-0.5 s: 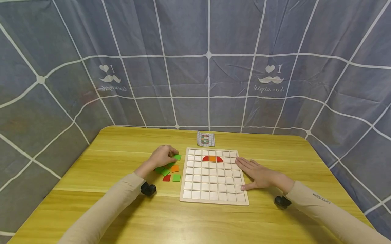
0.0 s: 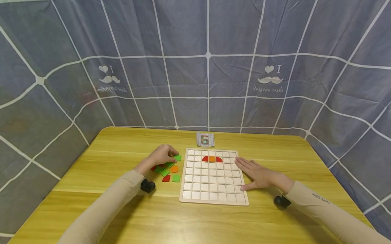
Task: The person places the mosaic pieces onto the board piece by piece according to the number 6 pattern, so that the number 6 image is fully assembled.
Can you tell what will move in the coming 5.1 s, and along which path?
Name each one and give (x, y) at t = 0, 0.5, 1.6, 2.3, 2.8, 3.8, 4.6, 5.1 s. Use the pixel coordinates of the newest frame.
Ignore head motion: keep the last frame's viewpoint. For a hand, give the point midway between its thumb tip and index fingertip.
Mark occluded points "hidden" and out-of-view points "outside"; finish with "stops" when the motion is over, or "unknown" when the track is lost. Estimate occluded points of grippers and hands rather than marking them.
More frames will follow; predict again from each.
green square tile: (178, 158) (179, 158) (185, 159) (197, 162) (204, 164) stops
left hand: (175, 158) (176, 159) (183, 160) (195, 164) (201, 165) (203, 166) (203, 166) (198, 164)

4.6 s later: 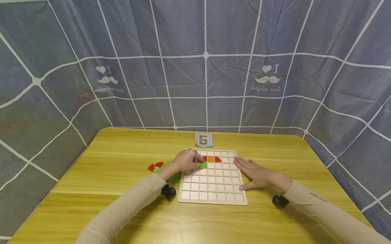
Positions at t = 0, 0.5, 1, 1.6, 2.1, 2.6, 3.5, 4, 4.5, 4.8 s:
orange square tile: (173, 170) (173, 170) (173, 170) (173, 170) (173, 170) (173, 169) (173, 169) (174, 168) (179, 168) (183, 168)
left hand: (202, 166) (197, 164) (187, 161) (176, 162) (172, 166) (172, 170) (171, 171) (173, 170) (177, 169) (182, 170)

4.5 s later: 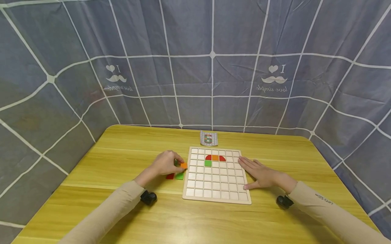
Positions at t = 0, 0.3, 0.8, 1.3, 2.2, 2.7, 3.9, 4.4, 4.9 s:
orange square tile: (184, 165) (188, 166) (196, 167) (203, 167) (207, 169) stops
left hand: (182, 167) (187, 168) (194, 168) (201, 169) (205, 170) (206, 170) (204, 170) (203, 170) (192, 164)

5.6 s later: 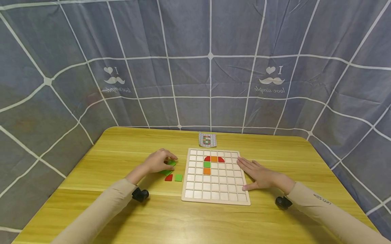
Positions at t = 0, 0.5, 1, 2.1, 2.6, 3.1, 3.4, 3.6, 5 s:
green square tile: (172, 163) (173, 165) (175, 165) (190, 165) (202, 167) (210, 168) (213, 169) (214, 170) (215, 171)
left hand: (174, 164) (173, 165) (172, 166) (189, 167) (200, 169) (208, 170) stops

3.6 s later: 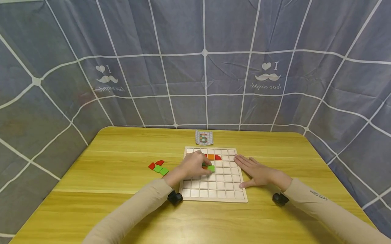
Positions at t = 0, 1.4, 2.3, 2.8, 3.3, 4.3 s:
left hand: (209, 170) (207, 169) (181, 163) (164, 165) (150, 165) (149, 168)

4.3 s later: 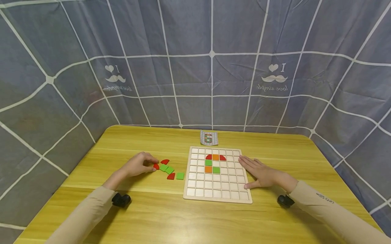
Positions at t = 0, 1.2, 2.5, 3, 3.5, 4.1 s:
red quarter-circle tile: (156, 167) (156, 167) (193, 168) (210, 168) (221, 168) (224, 170)
left hand: (155, 167) (153, 168) (191, 170) (209, 169) (220, 170) (223, 171)

